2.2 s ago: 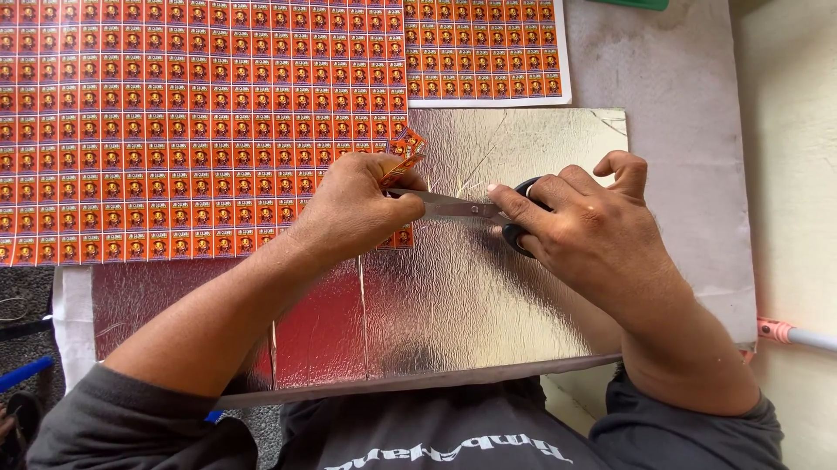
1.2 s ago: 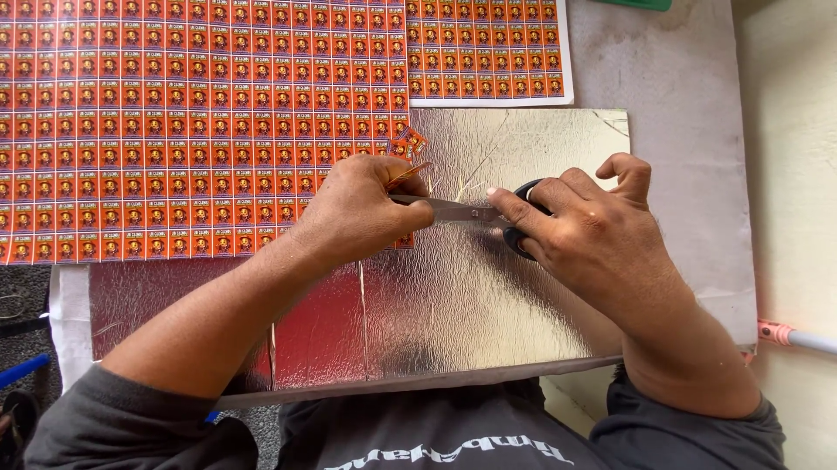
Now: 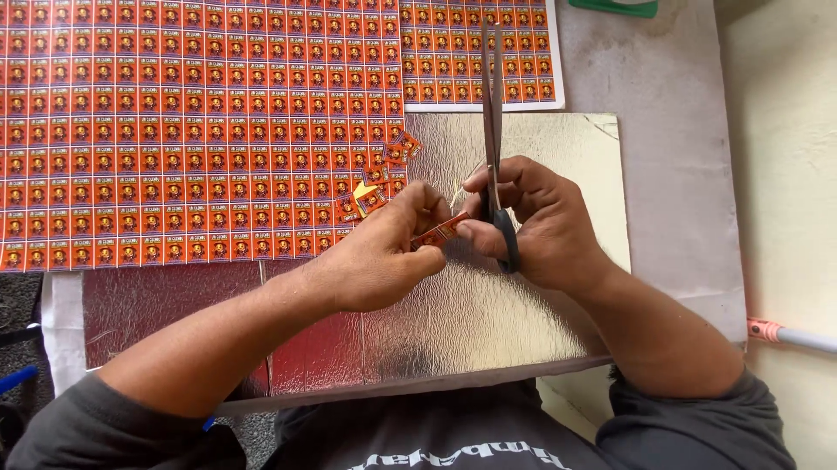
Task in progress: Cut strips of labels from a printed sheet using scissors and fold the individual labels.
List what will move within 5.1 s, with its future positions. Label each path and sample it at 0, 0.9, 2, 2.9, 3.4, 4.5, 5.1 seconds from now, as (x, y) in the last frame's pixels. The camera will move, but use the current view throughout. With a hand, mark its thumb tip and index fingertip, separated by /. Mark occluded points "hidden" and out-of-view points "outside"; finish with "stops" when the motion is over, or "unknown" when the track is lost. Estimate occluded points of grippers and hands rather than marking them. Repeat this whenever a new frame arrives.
black-handled scissors: (493, 163) (527, 139) (482, 214) stops
strip of orange labels: (441, 231) (471, 208) (423, 175) stops
left hand: (430, 252)/(448, 221) (447, 224)/(458, 218) (415, 185)/(427, 176) (417, 189)/(429, 180) stops
right hand: (457, 235)/(469, 185) (489, 204)/(499, 163) (476, 265)/(458, 225) stops

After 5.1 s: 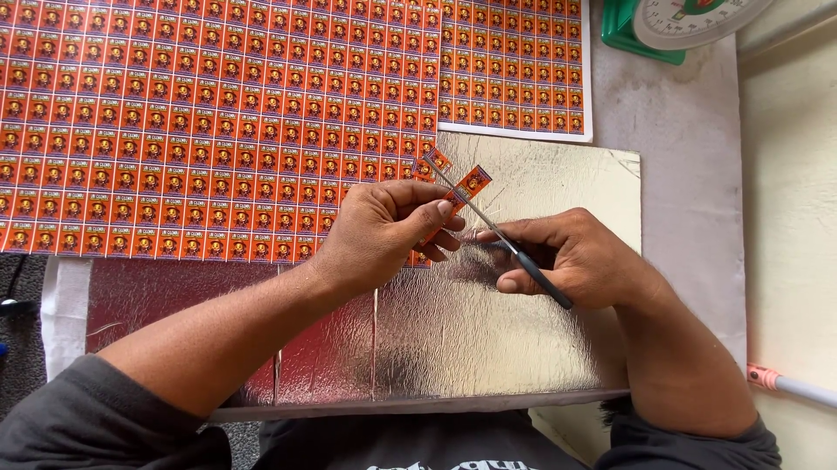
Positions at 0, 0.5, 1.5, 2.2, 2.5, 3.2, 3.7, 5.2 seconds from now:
black-handled scissors: (502, 235) (502, 236) (502, 233) (531, 174) (513, 187) (553, 163) (511, 204) (486, 228)
strip of orange labels: (455, 198) (455, 198) (447, 204) (478, 232) (473, 216) (476, 222) (443, 153) (451, 168)
left hand: (450, 209)/(459, 203) (449, 210)/(458, 204) (450, 210)/(459, 204) (473, 246)/(477, 226) (462, 217)/(456, 175) (467, 232)/(474, 215) (431, 165)/(437, 159) (442, 178)/(446, 181)
right hand: (494, 286)/(479, 241) (496, 284)/(481, 240) (497, 280)/(482, 236) (485, 236)/(497, 190) (475, 247)/(486, 202) (502, 219)/(517, 182) (501, 247)/(498, 213) (471, 268)/(464, 226)

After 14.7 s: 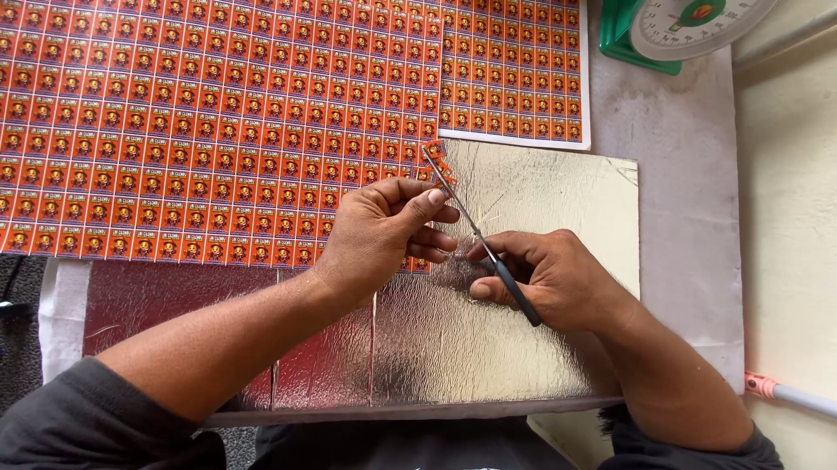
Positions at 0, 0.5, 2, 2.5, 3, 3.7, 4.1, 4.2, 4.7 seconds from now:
black-handled scissors: (483, 242) (501, 221) (523, 196) (526, 191) (498, 230) (490, 239) stops
strip of orange labels: (438, 191) (462, 269) (472, 251) (479, 243) (449, 183) (447, 191) stops
left hand: (441, 196)/(445, 200) (467, 277)/(477, 268) (464, 260)/(475, 251) (474, 245)/(482, 236) (447, 188)/(445, 167) (444, 192)/(440, 164) (444, 198)/(429, 150) stops
right hand: (475, 288)/(471, 258) (476, 279)/(479, 233) (479, 252)/(490, 209) (487, 250)/(495, 212) (482, 272)/(477, 236) (478, 282)/(473, 245) (480, 286)/(472, 251) stops

